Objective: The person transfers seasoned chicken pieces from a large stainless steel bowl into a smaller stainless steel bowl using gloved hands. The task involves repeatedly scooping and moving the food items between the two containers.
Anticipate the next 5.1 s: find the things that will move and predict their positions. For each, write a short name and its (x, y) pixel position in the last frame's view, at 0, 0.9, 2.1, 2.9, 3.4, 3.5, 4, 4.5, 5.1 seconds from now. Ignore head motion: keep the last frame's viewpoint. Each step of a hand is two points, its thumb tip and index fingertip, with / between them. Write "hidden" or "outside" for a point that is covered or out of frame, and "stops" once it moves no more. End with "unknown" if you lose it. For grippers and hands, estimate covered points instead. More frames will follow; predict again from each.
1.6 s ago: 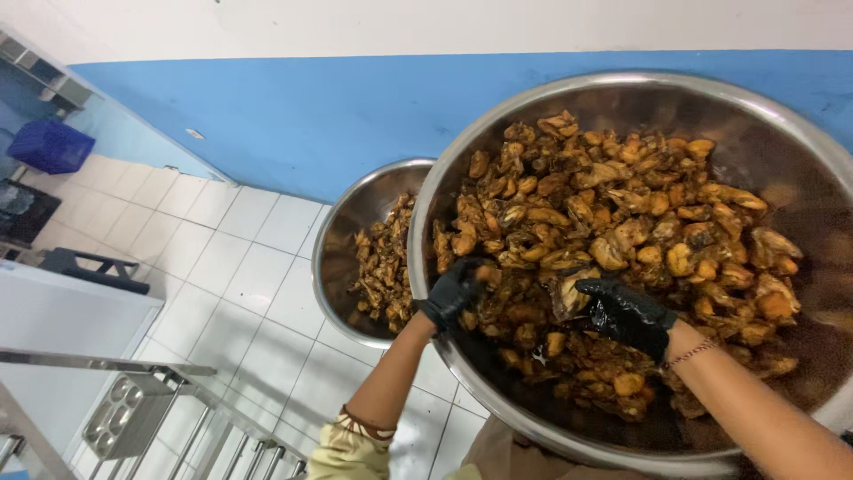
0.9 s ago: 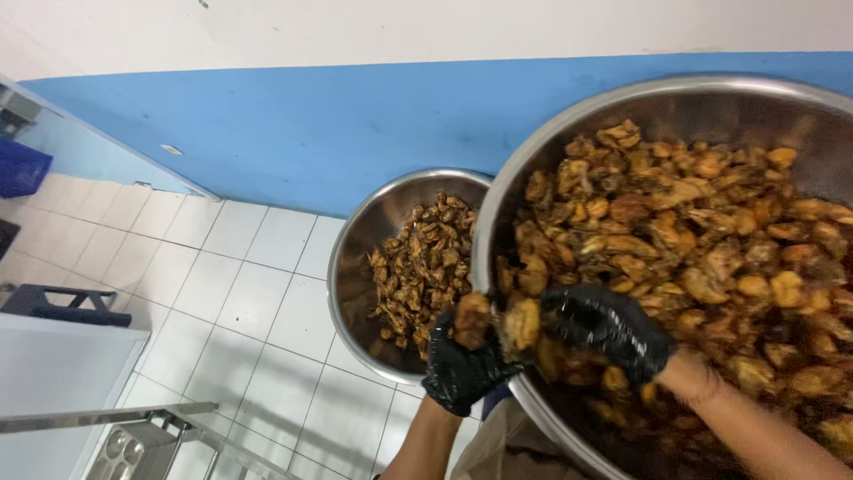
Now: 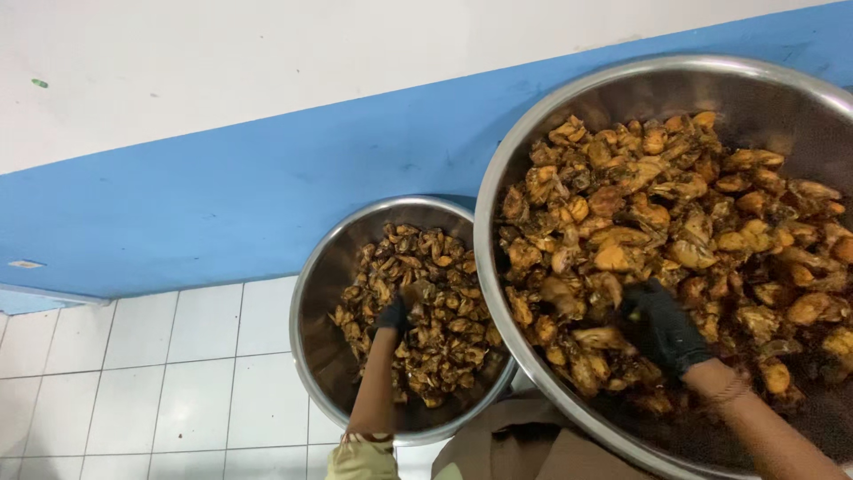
tan seasoned chicken piece: hidden (624, 275) hidden (538, 268) (387, 291) hidden hidden hidden hidden
long golden chicken piece: hidden (683, 302) (602, 321) (580, 309) (420, 311) (419, 311) hidden hidden hidden
orange chicken drumstick: hidden hidden hidden hidden hidden hidden hidden (569, 299) (525, 317)
dark brown chicken piece: hidden hidden hidden hidden hidden hidden hidden (625, 304) (565, 309)
left hand: (392, 292)/(395, 296) (625, 288)/(600, 249) (550, 368)/(557, 358) (542, 301)/(556, 303) (394, 308)/(411, 299) (395, 304)/(403, 296) (556, 331)/(565, 289) (536, 277)/(538, 273) (498, 280)/(540, 289)
right hand: (620, 320)/(621, 298) (686, 296)/(687, 277) (624, 318)/(613, 301) (599, 323)/(586, 304) (566, 355)/(564, 345) (568, 360)/(560, 348) (614, 326)/(607, 299) (643, 311)/(626, 277) (574, 331)/(572, 292)

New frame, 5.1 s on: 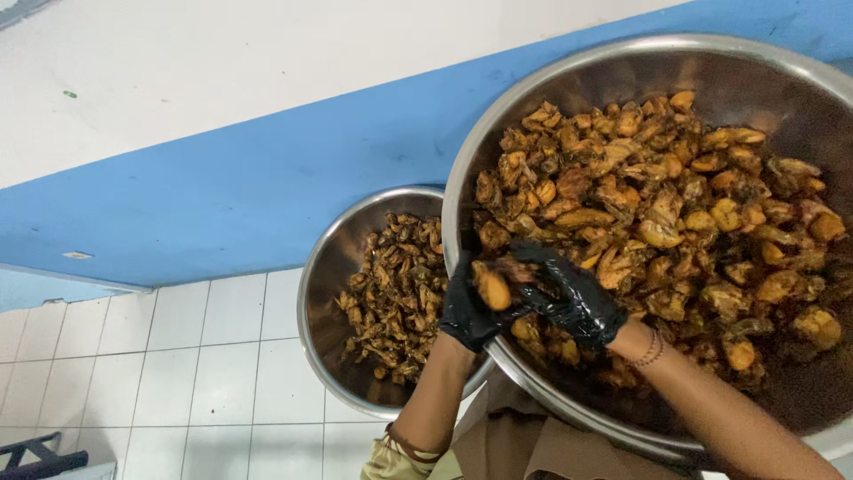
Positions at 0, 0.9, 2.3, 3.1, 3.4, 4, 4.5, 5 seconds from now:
golden chicken piece: hidden (539, 288) (383, 302) hidden hidden hidden hidden hidden
plump tan chicken piece: hidden hidden hidden (556, 302) (563, 284) (628, 280) (430, 287) hidden
brown seasoned chicken piece: hidden hidden hidden hidden hidden (542, 263) (401, 294) hidden
left hand: (463, 253)/(504, 260) (499, 305)/(492, 283) (361, 305)/(386, 289) (525, 236)/(520, 228) (542, 243)/(525, 222) (522, 246)/(534, 251) (385, 275)/(407, 267) (448, 270)/(464, 259)
right hand: (528, 293)/(522, 255) (557, 279)/(542, 266) (515, 296)/(509, 290) (574, 296)/(573, 276) (591, 267)/(586, 253) (629, 255)/(624, 257) (537, 304)/(523, 294) (555, 294)/(540, 270)

